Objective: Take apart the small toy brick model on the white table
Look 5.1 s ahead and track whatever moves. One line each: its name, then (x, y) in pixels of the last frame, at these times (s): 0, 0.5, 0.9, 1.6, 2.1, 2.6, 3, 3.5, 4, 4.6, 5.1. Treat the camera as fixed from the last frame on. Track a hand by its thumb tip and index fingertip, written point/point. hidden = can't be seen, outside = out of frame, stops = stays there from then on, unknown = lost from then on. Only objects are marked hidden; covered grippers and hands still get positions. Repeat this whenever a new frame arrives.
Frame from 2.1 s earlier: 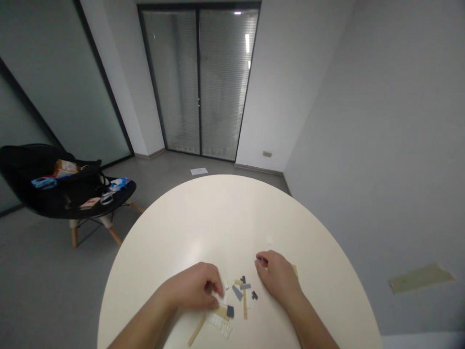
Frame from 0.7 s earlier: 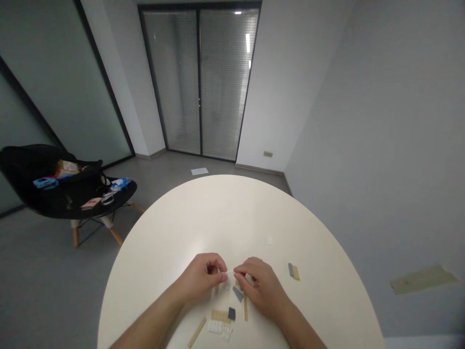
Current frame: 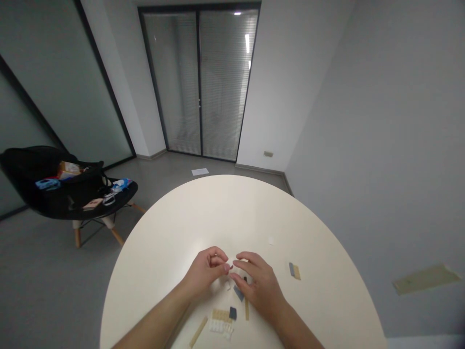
small white brick plate: (230, 263) (232, 265) hidden hidden (276, 244) (273, 242) stops
white studded brick plate: (217, 326) (217, 326) (217, 326) (217, 326) (217, 326) (217, 326) (220, 325) hidden hidden (228, 299) (229, 268)
wide tan brick plate: (222, 315) (222, 315) (222, 315) (222, 315) (222, 315) (222, 315) (223, 314) (231, 287) stops
left hand: (233, 266)/(226, 263) (235, 269)/(228, 271) (230, 259)/(228, 264) (230, 260)/(226, 267) (229, 259)/(225, 267) (221, 297)/(225, 297) (218, 341)/(224, 312) (221, 299)/(225, 295) (220, 305)/(224, 309) (217, 299)/(227, 302) (229, 270)/(224, 266)
right hand: (235, 273)/(233, 265) (236, 273)/(233, 269) (265, 249)/(264, 245) (283, 248)/(280, 247) (282, 246)/(278, 245) (278, 246)/(275, 244) (278, 245)/(275, 242) (276, 245)/(273, 241) (249, 262)/(245, 261) (240, 272)/(236, 272) (236, 277)/(232, 263)

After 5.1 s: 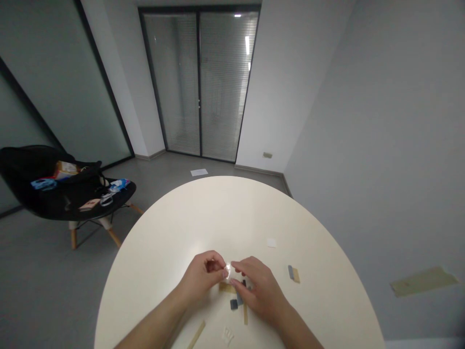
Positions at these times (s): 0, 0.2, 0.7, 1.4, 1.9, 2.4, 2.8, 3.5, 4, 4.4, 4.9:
white studded brick plate: (228, 271) (229, 267) (231, 268) (280, 245) (282, 247) (279, 244) stops
wide tan brick plate: (227, 288) (227, 288) (227, 288) (227, 288) (227, 288) (227, 288) (227, 288) (229, 290) (229, 272) (231, 268) (230, 268)
left hand: (228, 274)/(223, 270) (231, 274)/(222, 270) (231, 276)/(220, 271) (230, 271)/(222, 269) (229, 271)/(222, 269) (229, 270)/(221, 269) (222, 271)/(222, 273) (221, 292)/(226, 291) (225, 278)/(222, 277) (234, 277)/(230, 269) (233, 274)/(230, 271)
right hand: (235, 280)/(231, 266) (234, 279)/(231, 264) (235, 276)/(233, 273) (282, 245)/(281, 244) (288, 250)/(284, 249) (287, 248)/(282, 246) (283, 247)/(278, 244) (275, 246)/(272, 242) (241, 272)/(237, 263) (240, 269)/(233, 262) (233, 281)/(230, 265)

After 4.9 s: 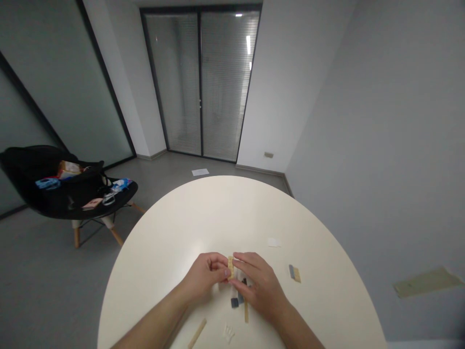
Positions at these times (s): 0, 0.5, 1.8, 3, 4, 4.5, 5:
wide tan brick plate: (231, 267) (235, 266) (296, 245) stops
long thin tan brick strip: (198, 334) (198, 334) (201, 326) (219, 298) (228, 278) (232, 268) (235, 265)
left hand: (234, 273)/(231, 270) (235, 271)/(232, 269) (204, 322)/(204, 316) (208, 301)/(216, 303) (233, 271)/(224, 258) (236, 276)/(228, 265) (235, 269)/(229, 267)
right hand: (234, 280)/(231, 264) (238, 275)/(235, 264) (299, 250)/(297, 249) (250, 263)/(245, 261) (232, 283)/(229, 268) (233, 279)/(231, 269) (237, 273)/(236, 269)

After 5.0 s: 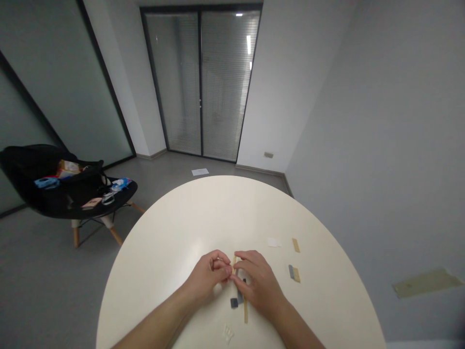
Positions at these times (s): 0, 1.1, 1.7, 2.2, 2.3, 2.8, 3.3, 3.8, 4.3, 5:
long thin tan brick strip: (235, 265) (253, 241) (253, 239) (253, 239) (253, 239) (253, 239) (254, 236) (256, 235) (258, 236) (259, 239)
long thin tan brick strip: (246, 310) (246, 310) (246, 310) (250, 308) (252, 311) (264, 245) (257, 236) (258, 236) (260, 236) (262, 239)
right hand: (236, 273)/(235, 269) (254, 245)/(253, 244) (258, 294)/(255, 293) (262, 320)/(253, 323) (267, 323)/(257, 326) (271, 253)/(266, 253) (256, 239)/(257, 242) (259, 238)/(259, 243) (260, 239)/(261, 228) (281, 240)/(276, 229)

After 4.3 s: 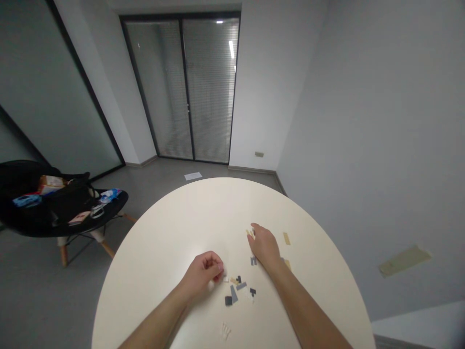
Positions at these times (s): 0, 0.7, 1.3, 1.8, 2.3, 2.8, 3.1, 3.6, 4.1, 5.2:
gray wedge brick plate: (234, 294) (234, 294) (234, 294) (235, 293) (235, 294) (277, 270) (276, 276) (277, 279) stops
tiny white brick: (253, 301) (253, 301) (253, 301) (253, 301) (253, 301) (253, 301) (253, 301) (253, 301) (250, 307) (270, 275)
left hand: (227, 266)/(221, 269) (226, 266)/(221, 269) (226, 267)/(221, 270) (225, 275)/(227, 277) (225, 273)/(225, 275) (227, 287)/(230, 285) (225, 290)/(232, 291) (222, 285)/(231, 286) stops
right hand: (251, 235)/(252, 225) (270, 234)/(265, 224) (258, 243)/(249, 233) (237, 301)/(232, 293) (238, 303)/(233, 291) (279, 273)/(274, 267) (281, 279)/(273, 273) (264, 292)/(257, 286) (252, 310)/(246, 312) (275, 272)/(270, 271)

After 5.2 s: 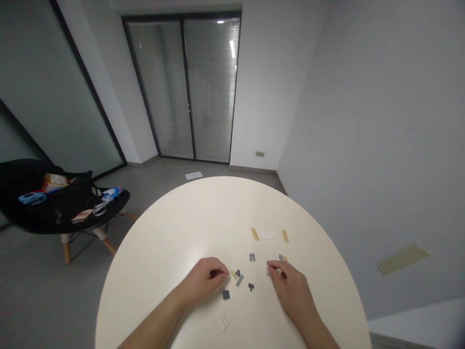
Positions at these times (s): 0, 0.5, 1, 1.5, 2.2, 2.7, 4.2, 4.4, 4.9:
left hand: (222, 276)/(228, 280) (223, 275)/(229, 279) (221, 274)/(227, 278) (223, 272)/(231, 268) (239, 279)/(243, 279) (233, 283)/(242, 286) (230, 265)/(234, 266) (226, 262)/(230, 265) (223, 272)/(228, 270)
right hand: (272, 267)/(267, 266) (263, 275)/(262, 267) (267, 277)/(264, 267) (272, 280)/(263, 275) (255, 280)/(248, 277) (253, 282)/(245, 280) (262, 243)/(259, 242) (276, 243)/(274, 243) (269, 250)/(267, 253)

